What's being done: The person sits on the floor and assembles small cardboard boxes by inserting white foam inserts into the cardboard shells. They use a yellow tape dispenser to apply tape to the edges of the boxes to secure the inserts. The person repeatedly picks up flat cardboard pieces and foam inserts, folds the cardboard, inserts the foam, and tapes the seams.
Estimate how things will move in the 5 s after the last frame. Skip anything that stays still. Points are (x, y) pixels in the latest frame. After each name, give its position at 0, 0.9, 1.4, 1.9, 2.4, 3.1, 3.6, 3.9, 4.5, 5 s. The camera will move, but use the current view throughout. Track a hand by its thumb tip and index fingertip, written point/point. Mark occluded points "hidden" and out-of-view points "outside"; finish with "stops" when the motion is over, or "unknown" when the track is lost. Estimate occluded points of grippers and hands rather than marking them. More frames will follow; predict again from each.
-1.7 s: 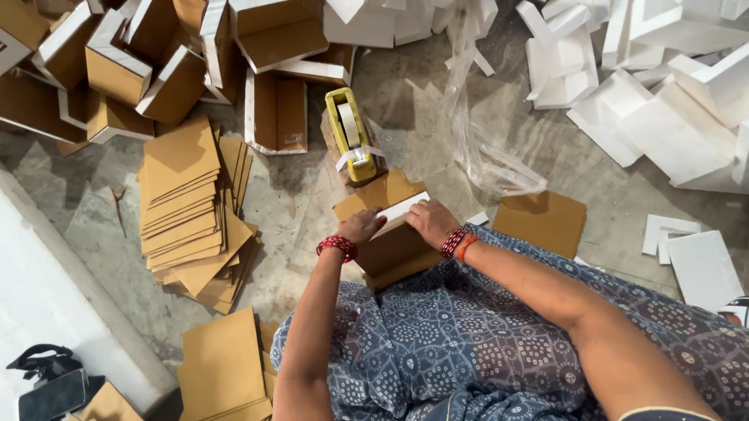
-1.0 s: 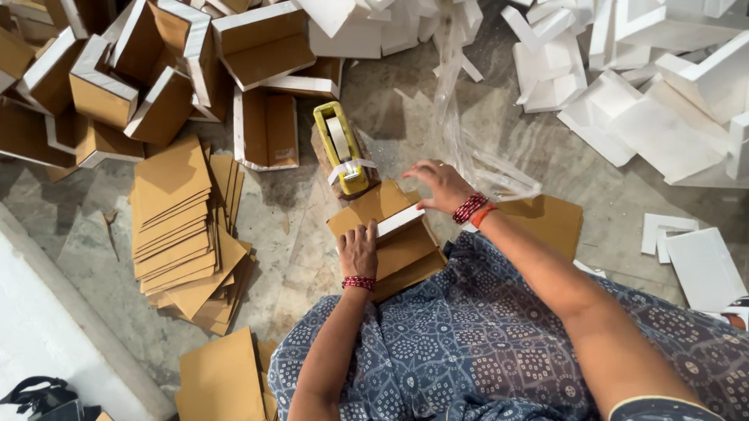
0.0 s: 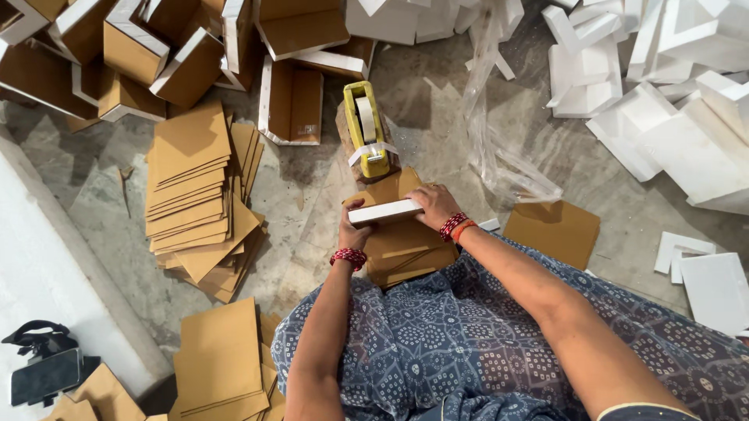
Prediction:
cardboard-covered foam corner piece: (392, 229) (371, 217) (371, 223) (377, 226) (373, 224) (374, 230) (379, 230) (408, 219) (420, 210) (419, 216)
left hand: (375, 225)/(364, 203) (372, 212)/(369, 193) (372, 214)/(376, 192) (374, 218)/(376, 198) (375, 218)/(376, 196) (382, 220)/(383, 201) (351, 221)/(350, 204) (381, 215)/(373, 198) (384, 213)/(379, 192) (388, 218)/(385, 198)
right hand: (418, 216)/(409, 197) (373, 150)/(381, 152) (403, 221)/(406, 222) (405, 215)/(411, 207) (377, 171)/(378, 176) (404, 191)/(408, 187) (414, 215)/(405, 197) (385, 154)/(393, 147) (393, 218)/(393, 221) (394, 223)/(392, 226)

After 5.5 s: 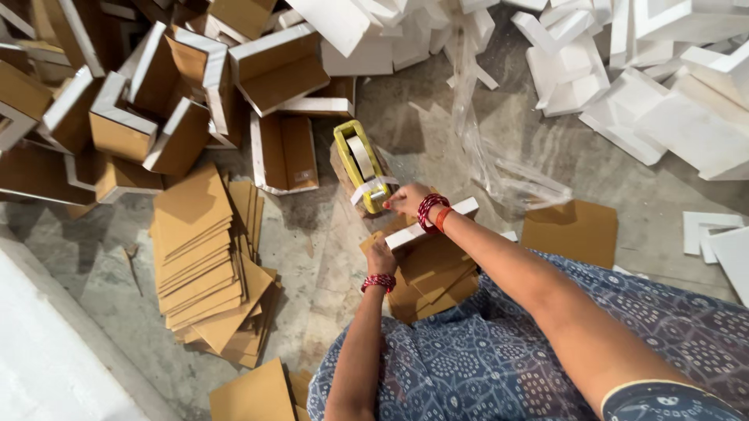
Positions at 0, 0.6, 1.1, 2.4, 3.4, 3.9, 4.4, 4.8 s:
cardboard-covered foam corner piece: (435, 242) (435, 239) (440, 247) (391, 252) (384, 255) (387, 257) stops
left hand: (391, 241)/(394, 233) (400, 241)/(386, 231) (418, 250)/(405, 238) (380, 244)/(388, 221) (376, 247)/(387, 225) (378, 250)/(386, 229) (387, 247)/(389, 228) (388, 247)/(390, 228)
right hand: (385, 205)/(394, 206) (392, 221)/(401, 217) (415, 228)/(415, 215) (377, 180)/(383, 180) (421, 234)/(424, 230) (383, 200)/(382, 204) (403, 225)/(404, 219) (406, 226)/(401, 217)

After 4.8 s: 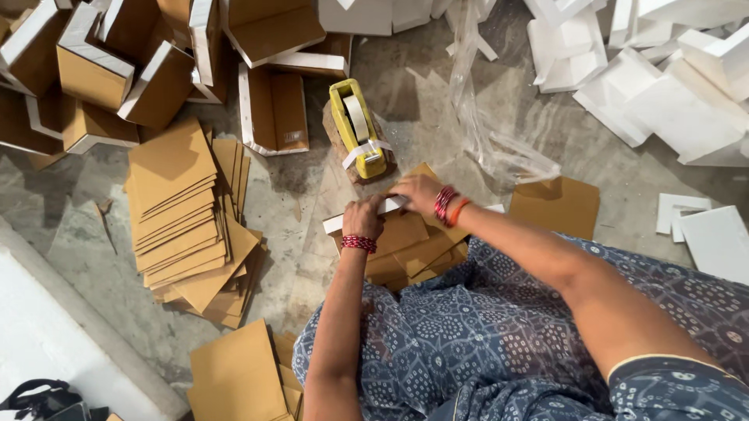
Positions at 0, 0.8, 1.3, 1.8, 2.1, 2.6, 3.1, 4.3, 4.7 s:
cardboard-covered foam corner piece: (382, 230) (420, 217) (434, 204) (435, 206) (434, 207) (428, 210) (431, 211) (455, 252) hidden
left hand: (380, 218)/(384, 199) (393, 212)/(384, 193) (398, 209)/(392, 192) (394, 210)/(392, 190) (400, 211)/(394, 193) (390, 212)/(382, 204) (392, 213)/(384, 201) (371, 253)/(376, 225) (339, 218)/(309, 203)
right hand: (399, 199)/(395, 189) (369, 148)/(376, 147) (413, 214)/(412, 216) (406, 218)/(405, 220) (405, 216)/(402, 217) (386, 172)/(391, 171) (379, 193)/(393, 184) (453, 228)/(440, 222) outside

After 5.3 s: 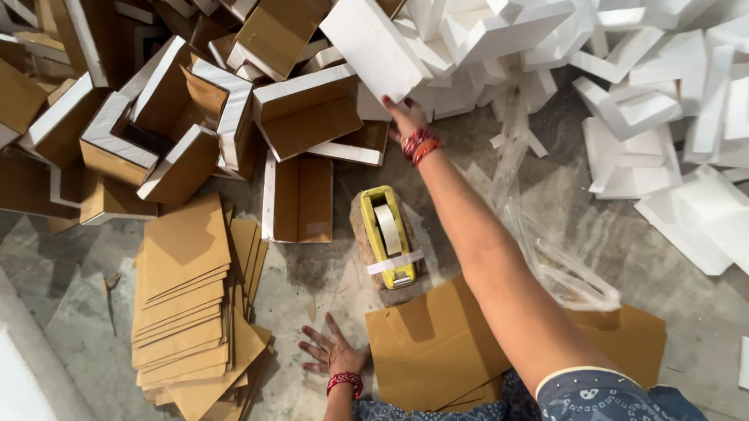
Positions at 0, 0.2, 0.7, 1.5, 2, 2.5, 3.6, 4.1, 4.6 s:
white L-shaped foam insert: (374, 49) (377, 48) (504, 411) outside outside outside (450, 388) (453, 376) (468, 386)
large creased brown cardboard sheet: (435, 345) (435, 345) (435, 345) (432, 355) (423, 360) (418, 359) (444, 381) (441, 372) (462, 388)
small brown cardboard sheet: (620, 341) (620, 341) (620, 341) (620, 341) (620, 341) (620, 341) (620, 341) (620, 341) (627, 362)
left hand: (377, 343)/(325, 315) (381, 348)/(328, 319) (360, 332)/(332, 309) (408, 354)/(386, 312) (381, 343)/(379, 320) (378, 342)/(378, 321) (403, 373)/(397, 345) (400, 367)/(403, 336) (402, 367)/(409, 335)
right hand: (385, 99)/(402, 101) (404, 83)/(426, 77) (504, 411)/(498, 373) (506, 361)/(504, 361) (470, 370)/(456, 366) (466, 352)/(450, 343) (467, 326)/(459, 273) (446, 329)/(446, 297) (600, 345)/(594, 301)

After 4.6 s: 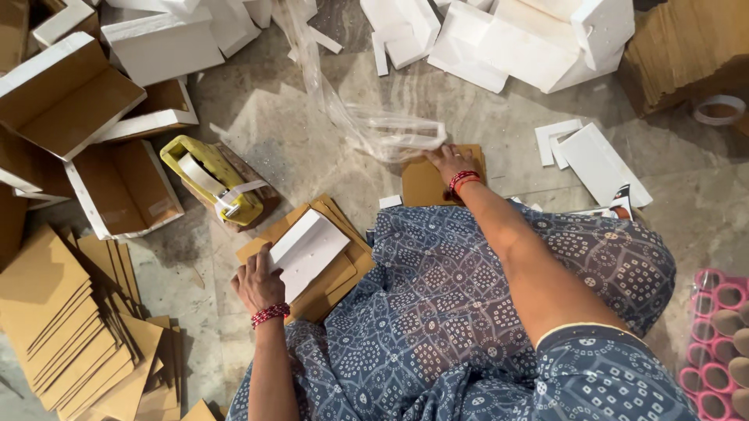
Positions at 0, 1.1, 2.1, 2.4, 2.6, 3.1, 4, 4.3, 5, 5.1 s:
white L-shaped foam insert: (307, 251) (305, 248) (302, 254) (293, 252) (291, 255) (296, 251) (264, 265) (263, 263) (275, 259) (276, 260)
small brown cardboard sheet: (442, 178) (419, 230) (301, 291) (299, 288) (297, 285) (302, 273) (269, 284) (271, 284) (288, 276) (288, 278)
left hand: (279, 273)/(267, 244) (278, 271)/(266, 245) (285, 254)/(279, 242) (274, 263)/(267, 252) (271, 266)/(268, 257) (271, 271)/(263, 253) (275, 260)/(262, 245) (271, 259)/(260, 243) (280, 260)/(264, 246) (281, 260)/(264, 246)
right hand: (444, 179)/(424, 147) (432, 193)/(417, 200) (309, 250)/(309, 250) (296, 251)/(294, 252) (299, 253)/(282, 254) (311, 223)/(292, 223) (228, 196)/(247, 193) (300, 244)/(305, 245) (316, 224)/(314, 221) (307, 216)/(300, 211)

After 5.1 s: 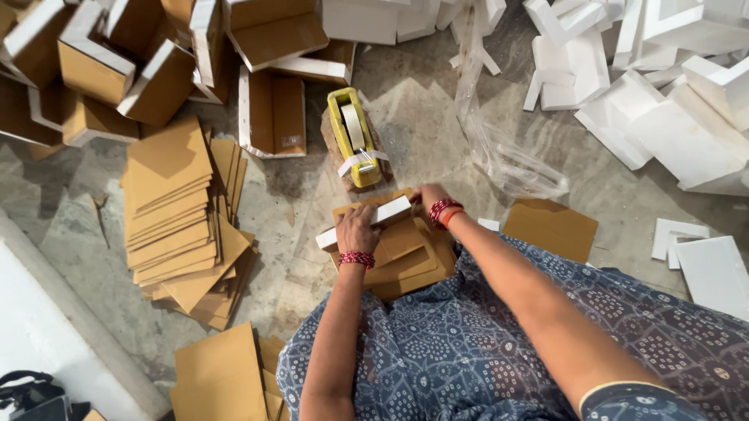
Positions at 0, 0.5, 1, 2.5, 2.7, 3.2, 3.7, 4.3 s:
white L-shaped foam insert: (370, 227) (368, 227) (367, 224) (420, 210) stops
small brown cardboard sheet: (389, 243) (387, 241) (386, 240) (428, 231) (428, 231) (425, 230) (419, 232) (420, 236)
right hand: (407, 203)/(403, 196) (374, 194)/(380, 189) (396, 189)/(400, 182) (397, 239)/(396, 241) (396, 235)/(394, 239) (401, 237)/(407, 240) (370, 178)/(371, 184) (386, 201)/(396, 201)

